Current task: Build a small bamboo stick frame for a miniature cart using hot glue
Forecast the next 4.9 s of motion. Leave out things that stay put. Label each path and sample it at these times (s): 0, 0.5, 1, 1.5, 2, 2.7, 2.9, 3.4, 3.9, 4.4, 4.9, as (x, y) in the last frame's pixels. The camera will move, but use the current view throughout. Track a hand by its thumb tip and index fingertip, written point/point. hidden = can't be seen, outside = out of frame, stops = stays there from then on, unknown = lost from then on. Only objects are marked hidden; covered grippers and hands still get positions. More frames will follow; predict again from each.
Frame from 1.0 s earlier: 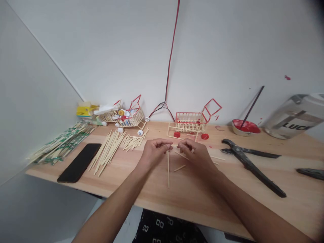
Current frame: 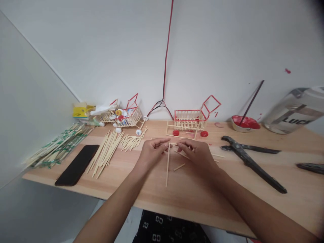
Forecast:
left hand: (171, 144)/(171, 139) (171, 148)/(171, 145) (169, 144)/(167, 135) (171, 146)/(171, 142) (171, 147)/(171, 144) (172, 146)/(171, 142) (172, 146)/(171, 144) (167, 142)/(166, 134) (170, 145)/(169, 143) (165, 142)/(164, 140) (165, 144)/(165, 140)
right hand: (180, 144)/(178, 149) (178, 147)/(175, 150) (180, 144)/(177, 147) (179, 146)/(177, 147) (178, 146)/(177, 148) (178, 147)/(176, 146) (178, 147)/(176, 147) (180, 145)/(178, 146) (177, 147)/(175, 145) (188, 138)/(185, 140) (189, 153)/(189, 157)

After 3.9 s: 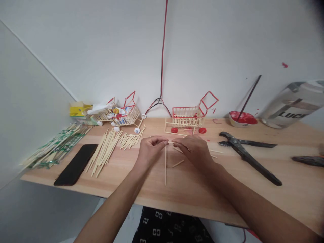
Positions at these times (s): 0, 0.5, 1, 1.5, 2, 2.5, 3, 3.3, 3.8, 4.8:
long bamboo stick: (180, 152) (180, 152) (180, 150) (185, 156) (184, 157) (183, 156) stops
right hand: (175, 143)/(173, 141) (186, 135)/(183, 137) (187, 150)/(187, 153) (180, 146)/(173, 141) (180, 145)/(173, 137) (179, 146)/(172, 139) stops

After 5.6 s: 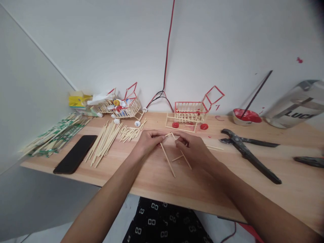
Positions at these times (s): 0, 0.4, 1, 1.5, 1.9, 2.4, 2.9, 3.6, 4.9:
L-shaped bamboo stick frame: (167, 157) (167, 157) (166, 157) (163, 156) (163, 156) (163, 156) (163, 154) (163, 155) (234, 197)
long bamboo stick: (182, 153) (182, 153) (183, 152) (193, 156) stops
blue hot glue gun: hidden hidden hidden hidden outside outside outside outside (239, 128)
left hand: (167, 138)/(168, 136) (167, 138)/(168, 136) (167, 137)/(167, 136) (164, 136)/(165, 135) (165, 137)/(165, 135) (165, 136)/(165, 133) (165, 136)/(163, 132) (162, 138)/(162, 137) (224, 162)/(228, 171)
right hand: (179, 142)/(171, 133) (179, 142)/(171, 133) (180, 142)/(173, 133) (187, 138)/(187, 143) (226, 117)/(221, 117) unknown

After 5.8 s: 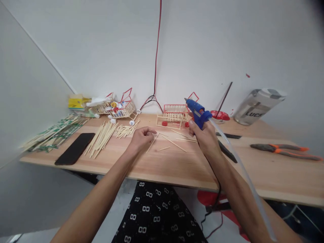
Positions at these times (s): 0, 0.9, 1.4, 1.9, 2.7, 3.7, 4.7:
L-shaped bamboo stick frame: (153, 142) (149, 152) (149, 152) (149, 152) (150, 150) (161, 137) (161, 137)
blue hot glue gun: (198, 112) (183, 118) (155, 129) (156, 128) (186, 114) (177, 119) (176, 119)
left hand: (152, 138)/(156, 134) (144, 141)/(148, 141) (137, 149)/(141, 147) (33, 174)/(36, 174) (157, 136)/(161, 136) (157, 126)/(156, 127) (157, 127)/(157, 127)
right hand: (191, 121)/(189, 117) (175, 127)/(171, 124) (148, 137)/(146, 134) (150, 135)/(146, 131) (181, 121)/(175, 122) (174, 129)/(177, 136) (174, 129)/(180, 138)

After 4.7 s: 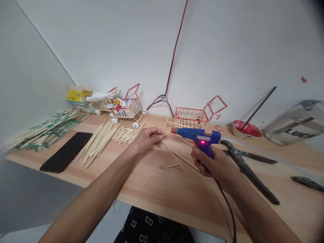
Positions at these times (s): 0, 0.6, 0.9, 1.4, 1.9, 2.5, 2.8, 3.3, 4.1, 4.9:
L-shaped bamboo stick frame: (171, 153) (172, 153) (171, 153) (171, 153) (171, 153) (171, 153) (171, 153) (172, 153) (169, 157) (161, 157)

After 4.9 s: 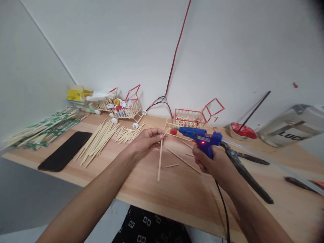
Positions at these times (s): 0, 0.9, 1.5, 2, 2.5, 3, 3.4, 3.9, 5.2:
L-shaped bamboo stick frame: (160, 157) (163, 153) (166, 152) (164, 155) (163, 155) (156, 155) (157, 155) (160, 159) (163, 161)
long bamboo stick: (184, 161) (184, 161) (184, 161) (184, 161) (184, 161) (176, 155) (183, 154) (176, 156) (176, 157)
blue hot glue gun: (202, 138) (318, 174) outside outside outside (323, 185) (323, 185) hidden hidden
left hand: (167, 137)/(165, 136) (163, 133)/(161, 130) (164, 135)/(163, 132) (163, 136)/(162, 132) (163, 135)/(162, 133) (156, 136)/(156, 134) (156, 135)/(158, 134) (158, 138)/(161, 137) (159, 141)/(161, 140)
right hand: (191, 148)/(195, 155) outside outside outside (259, 165)/(252, 158) (181, 155)/(180, 157) (178, 146)/(176, 147) (170, 146)/(171, 147) (170, 146)/(171, 148)

